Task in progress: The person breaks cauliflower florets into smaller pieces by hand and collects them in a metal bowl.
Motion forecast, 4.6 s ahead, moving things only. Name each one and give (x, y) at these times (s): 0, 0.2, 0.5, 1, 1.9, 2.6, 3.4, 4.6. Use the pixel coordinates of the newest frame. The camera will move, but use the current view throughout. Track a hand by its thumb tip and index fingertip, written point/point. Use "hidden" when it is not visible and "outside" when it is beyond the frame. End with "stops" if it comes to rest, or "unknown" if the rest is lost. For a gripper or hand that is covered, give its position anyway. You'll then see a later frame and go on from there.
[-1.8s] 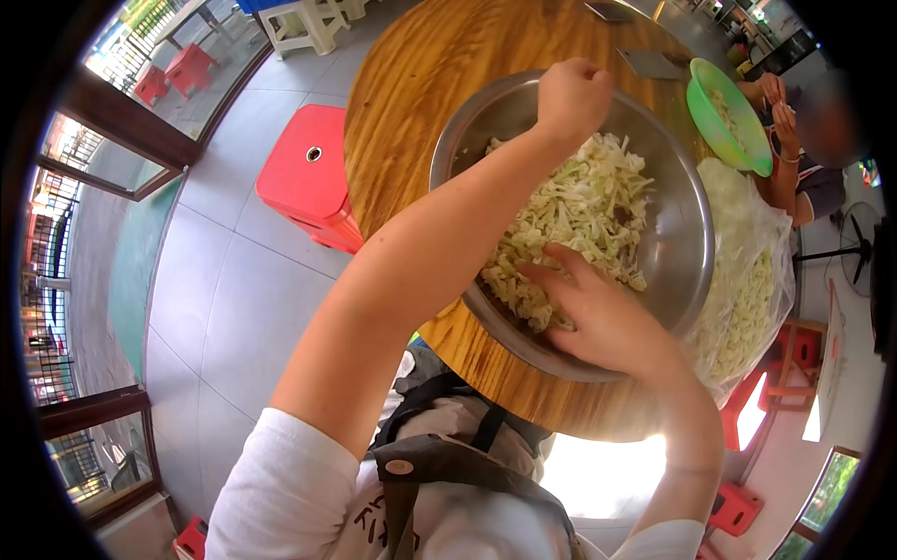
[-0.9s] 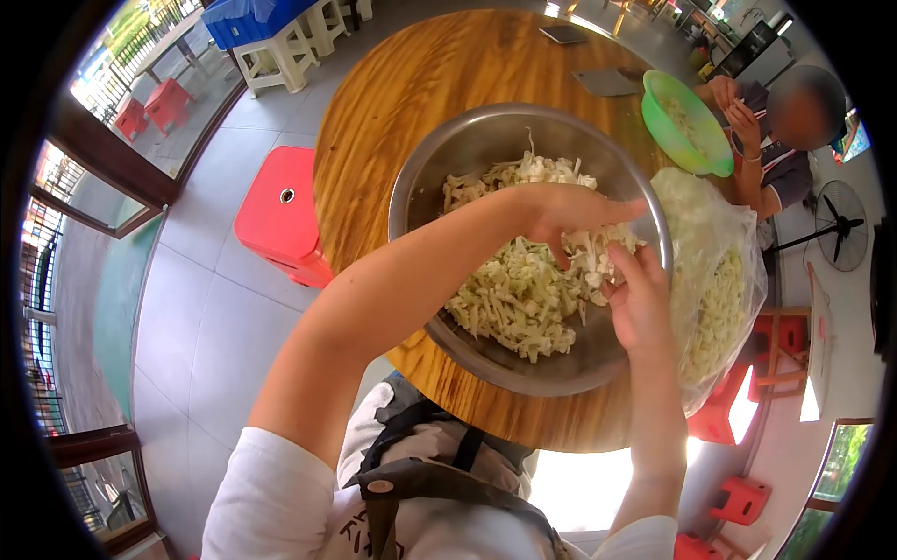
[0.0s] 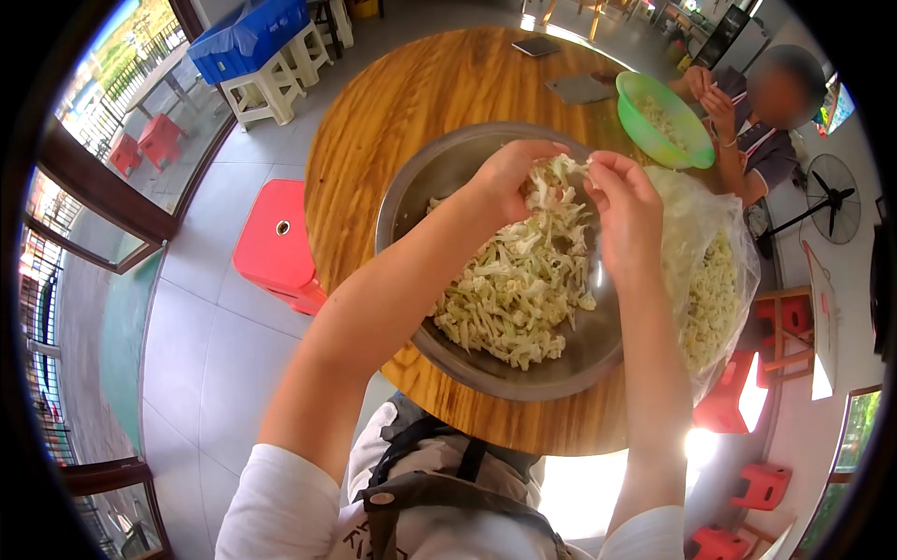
handful of cauliflower florets: (555, 182) (522, 155) (532, 168) (538, 187) (523, 166) (545, 147) (531, 174) (517, 164)
left hand: (561, 144)/(569, 151) (531, 119)/(535, 128) (557, 132)/(560, 144) (570, 166)/(574, 171) (533, 126)/(539, 139) (563, 149)/(554, 147) (552, 139)/(553, 141) (522, 124)/(531, 131)
right hand: (598, 165)/(599, 157) (586, 132)/(586, 129) (591, 140)/(584, 129) (586, 140)/(580, 126) (586, 141)/(574, 134) (584, 143)/(569, 137) (596, 150)/(587, 144) (571, 149)/(578, 138)

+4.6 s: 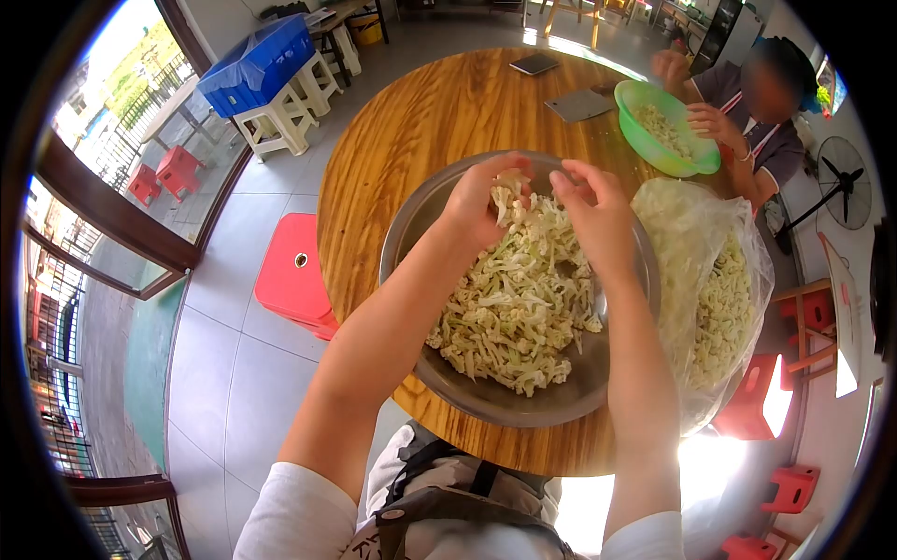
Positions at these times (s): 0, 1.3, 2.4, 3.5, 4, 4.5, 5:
handful of cauliflower florets: (510, 196) (505, 185) (527, 201) (526, 195) (528, 206) (529, 205) (524, 199)
left hand: (511, 156)/(522, 162) (499, 163)/(507, 166) (539, 180)/(544, 179) (522, 156)/(545, 168) (534, 161)/(555, 175) (540, 167)/(553, 174) (534, 160)/(545, 167)
right hand: (560, 178)/(568, 165) (568, 167)/(565, 189) (567, 173)/(564, 171) (593, 164)/(583, 164) (553, 183)/(545, 177) (595, 166)/(585, 165) (601, 168)/(590, 171)

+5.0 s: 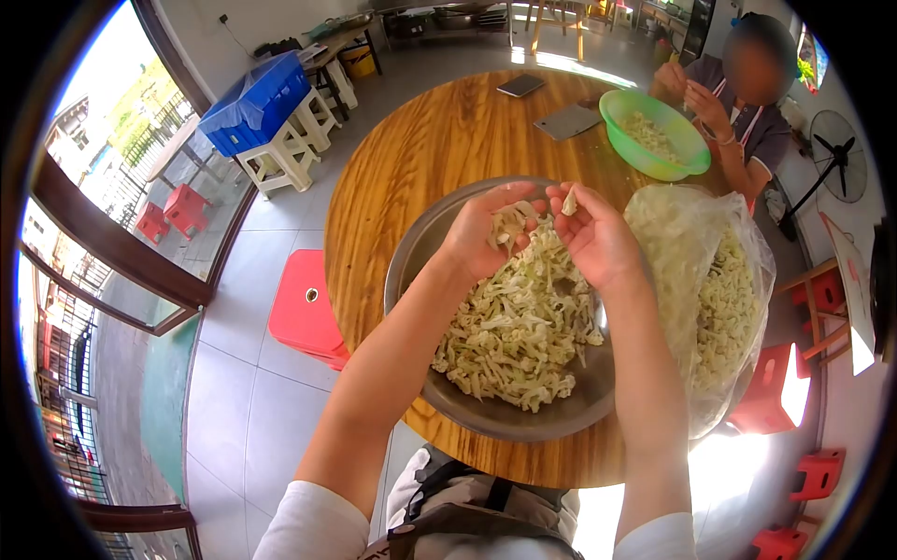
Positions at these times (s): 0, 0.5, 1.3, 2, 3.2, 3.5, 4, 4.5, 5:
handful of cauliflower florets: (512, 224) (506, 219) (517, 227) (508, 221) (514, 213) (521, 214) (530, 214) (518, 218) (498, 213)
left hand: (518, 186)/(529, 191) (503, 181)/(522, 191) (522, 186)/(533, 204) (511, 182)/(529, 184) (509, 180)/(526, 194) (537, 203)/(527, 206) (535, 203)/(533, 206) (519, 182)/(528, 200) (465, 170)/(512, 182)
right hand: (582, 186)/(573, 190) (601, 178)/(579, 185) (550, 194)/(542, 191) (535, 202)/(529, 211) (554, 193)/(544, 197) (562, 188)/(553, 192) (593, 178)/(580, 184) (548, 189)/(542, 192) (533, 205)/(540, 186)

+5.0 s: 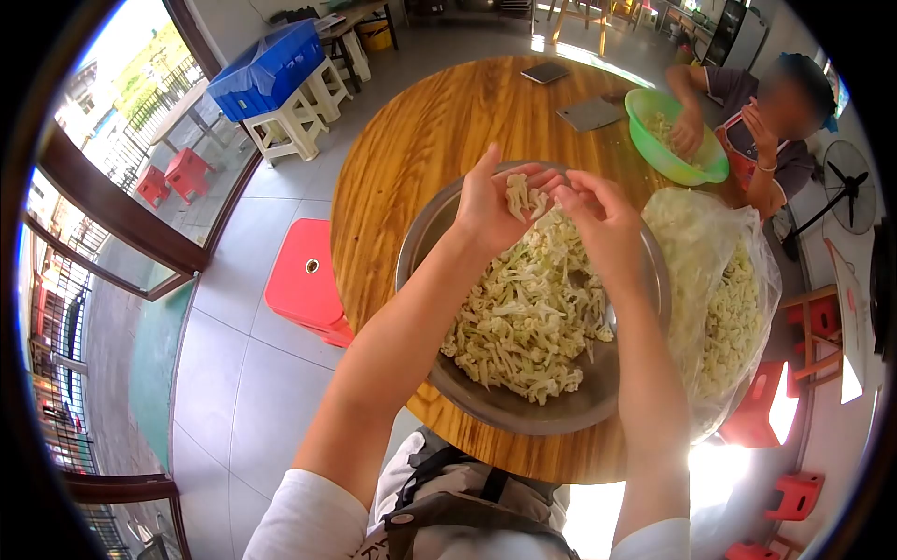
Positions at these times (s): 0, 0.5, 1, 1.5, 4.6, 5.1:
handful of cauliflower florets: (524, 197) (536, 206) (555, 215) hidden hidden hidden
left hand: (495, 149)/(541, 168) (519, 144)/(562, 168) (556, 185)/(560, 191) (558, 212)/(533, 216) unknown
right hand: (565, 193)/(573, 175) (544, 208)/(547, 182) (568, 194)/(577, 182) (577, 191)/(584, 185) unknown

